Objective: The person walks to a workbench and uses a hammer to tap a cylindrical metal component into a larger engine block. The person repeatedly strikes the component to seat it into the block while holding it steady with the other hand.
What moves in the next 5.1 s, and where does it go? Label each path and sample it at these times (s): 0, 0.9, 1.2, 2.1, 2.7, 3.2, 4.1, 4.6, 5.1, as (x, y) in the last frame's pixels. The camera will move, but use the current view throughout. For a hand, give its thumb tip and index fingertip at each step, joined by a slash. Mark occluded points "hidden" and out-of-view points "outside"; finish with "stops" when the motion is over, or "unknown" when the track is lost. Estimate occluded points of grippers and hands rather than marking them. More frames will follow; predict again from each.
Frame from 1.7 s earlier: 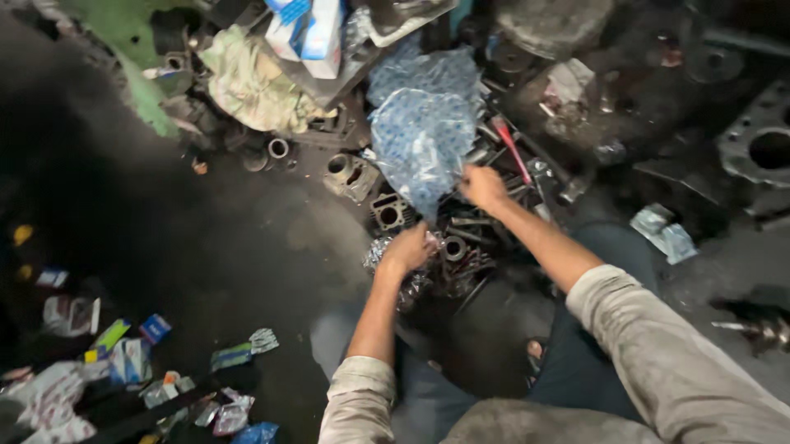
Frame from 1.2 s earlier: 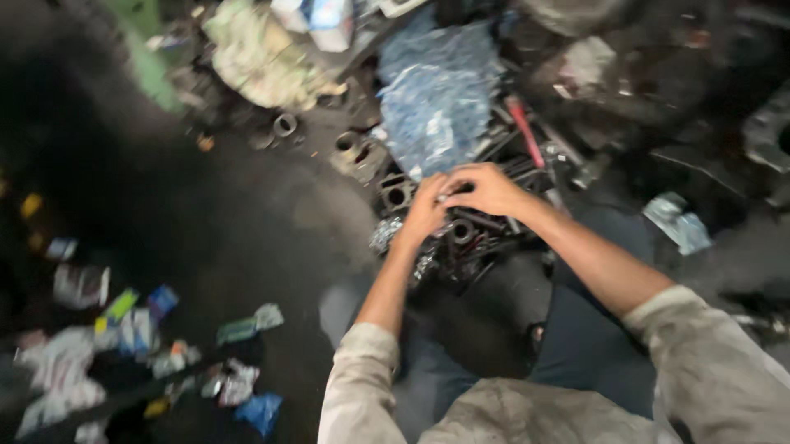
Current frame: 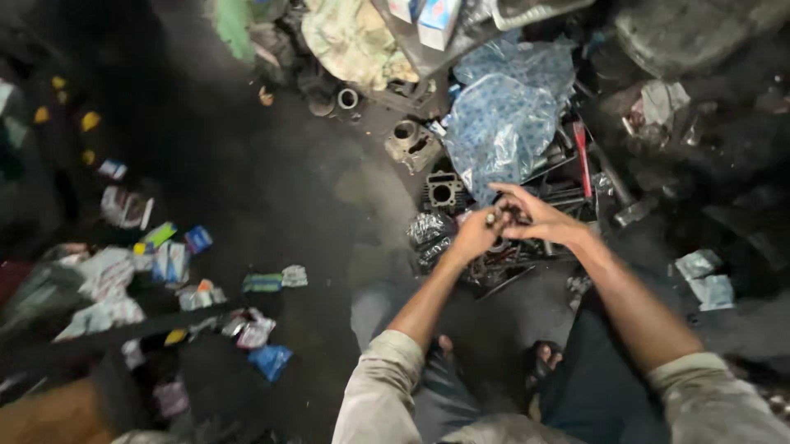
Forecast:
cylindrical steel punch: (496, 218) (444, 368) outside outside outside outside (4, 399) (27, 395) (59, 383)
small square engine block (cylinder head): hidden hidden hidden hidden hidden hidden hidden outside (167, 386)
left hand: (504, 221)/(497, 225) (452, 385)/(445, 363) outside outside outside outside (6, 408)/(15, 365) (31, 401)/(36, 366) (64, 393)/(77, 363)
right hand: (503, 236)/(488, 194) (565, 374)/(567, 359) outside/(501, 437) outside outside (133, 373)/(131, 360) (118, 360)/(122, 341) (118, 370)/(118, 358) (148, 283)/(148, 265)

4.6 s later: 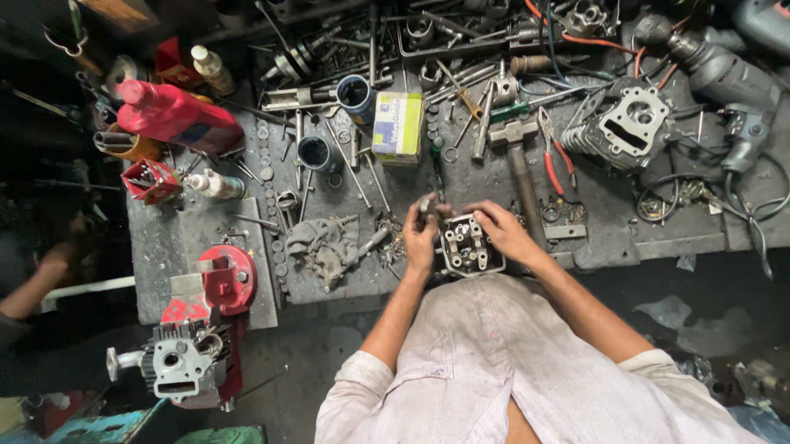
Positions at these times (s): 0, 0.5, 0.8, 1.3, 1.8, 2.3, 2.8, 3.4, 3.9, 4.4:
cylindrical steel punch: (426, 210) (451, 207) (446, 206) (446, 204) (443, 203) (449, 205) stops
left hand: (435, 212)/(432, 195) (459, 213)/(464, 198) (454, 213)/(460, 197) (456, 210)/(460, 196) (451, 208)/(452, 194) (457, 211)/(460, 198) stops
right hand: (477, 214)/(468, 210) (521, 163)/(526, 151) (507, 169)/(526, 144) (502, 170)/(526, 144) stops

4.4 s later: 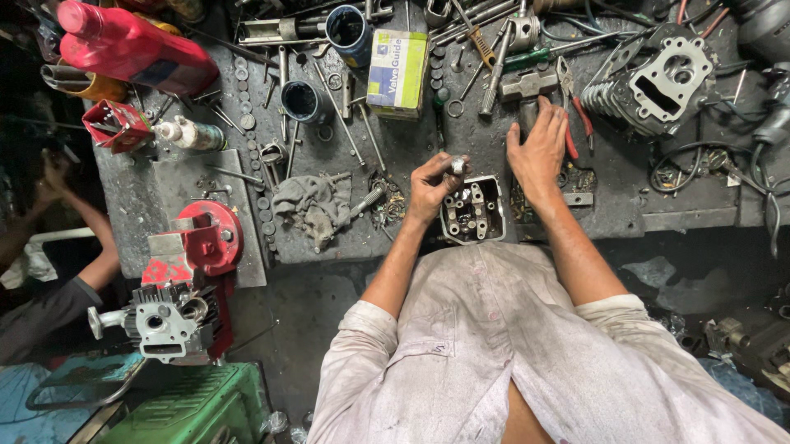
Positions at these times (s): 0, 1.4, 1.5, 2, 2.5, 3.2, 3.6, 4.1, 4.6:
heavy steel hammer: (530, 118) (530, 118) (530, 118) (529, 120) (547, 123) (507, 154) (494, 170) (501, 167) (516, 161)
right hand: (515, 127)/(545, 98) (514, 128)/(545, 99) (514, 128)/(544, 100) (514, 126)/(543, 101) (549, 122)/(536, 118) (491, 160)/(481, 132) (478, 179)/(477, 153) (485, 180)/(486, 154) (500, 171)/(501, 158)

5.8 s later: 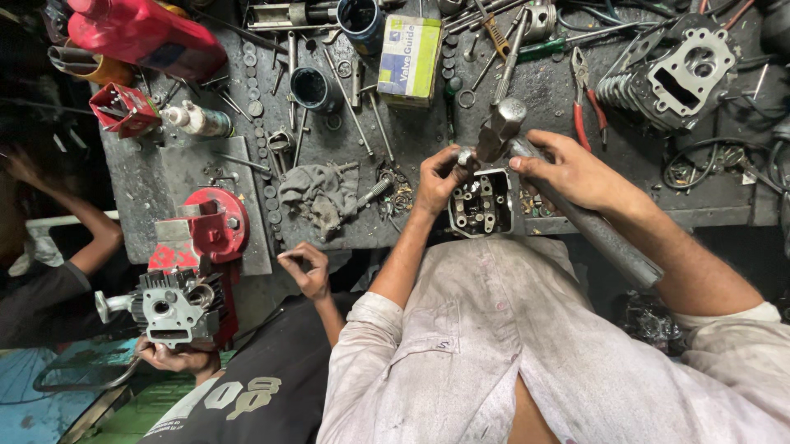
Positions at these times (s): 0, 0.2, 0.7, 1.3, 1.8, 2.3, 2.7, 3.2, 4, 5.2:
heavy steel hammer: (528, 157) (528, 156) (529, 155) (537, 153) (543, 148) (541, 152) (542, 153) (529, 153) (517, 163) (534, 151)
right hand: (513, 163)/(515, 160) (512, 165)/(515, 163) (513, 164)/(515, 160) (522, 159)/(524, 160) (529, 156)/(531, 156) (526, 160)/(530, 161) (527, 160)/(530, 155) (517, 164)/(512, 148) (504, 182)/(503, 150) (521, 165)/(520, 142)

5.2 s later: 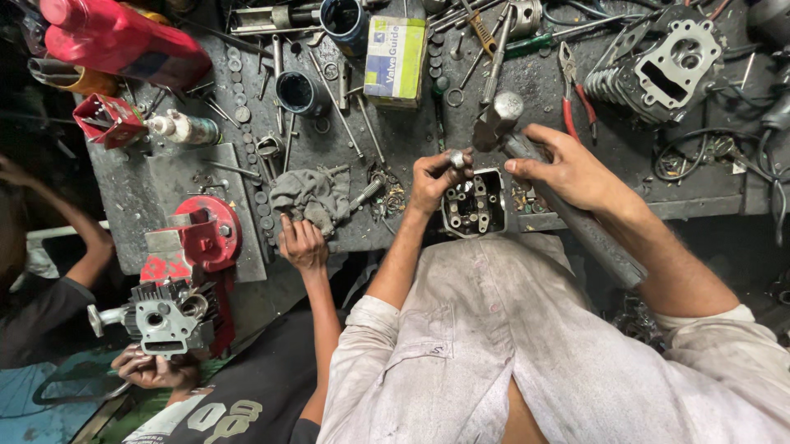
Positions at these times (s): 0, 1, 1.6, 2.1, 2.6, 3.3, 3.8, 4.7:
cylindrical steel punch: (457, 163) (465, 165) (463, 168) (458, 172) (436, 170) (448, 176) (446, 176) (448, 188)
heavy steel hammer: (523, 152) (524, 157) (591, 89) (509, 170) (530, 160) (511, 161) (498, 163) (480, 179)
left hand: (460, 171)/(468, 159) (467, 177)/(474, 160) (468, 180)/(472, 170) (459, 175)/(468, 165) (445, 177)/(449, 168) (454, 184)/(460, 175) (452, 185)/(459, 180) (459, 188)/(459, 185)
right hand: (511, 167)/(510, 143) (511, 172)/(517, 141) (561, 115)/(555, 72) (496, 187)/(486, 155) (523, 176)/(523, 152) (498, 176)/(493, 152) (486, 178)/(485, 145) (469, 196)/(468, 183)

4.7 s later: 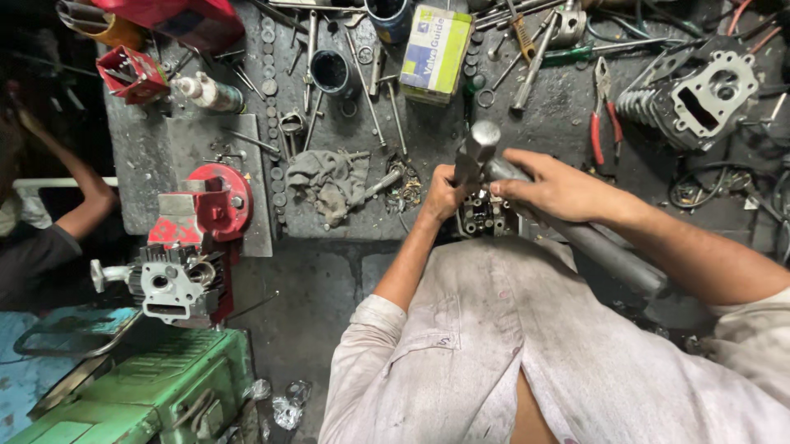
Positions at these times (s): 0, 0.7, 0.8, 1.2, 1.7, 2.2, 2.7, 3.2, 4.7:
cylindrical steel punch: (468, 183) (480, 171) (479, 173) (470, 182) (478, 176) (483, 174) (475, 178) stops
heavy steel hammer: (510, 176) (561, 146) (632, 128) (522, 180) (665, 93) (582, 145) (527, 178) (665, 94) (619, 116)
right hand: (497, 191)/(495, 178) (541, 173)/(536, 146) (598, 145)/(582, 113) (500, 190)/(510, 164) (647, 125)/(627, 90) (558, 166)/(552, 144) (511, 187)/(517, 179) (598, 129)/(581, 100) (571, 124)/(572, 99)

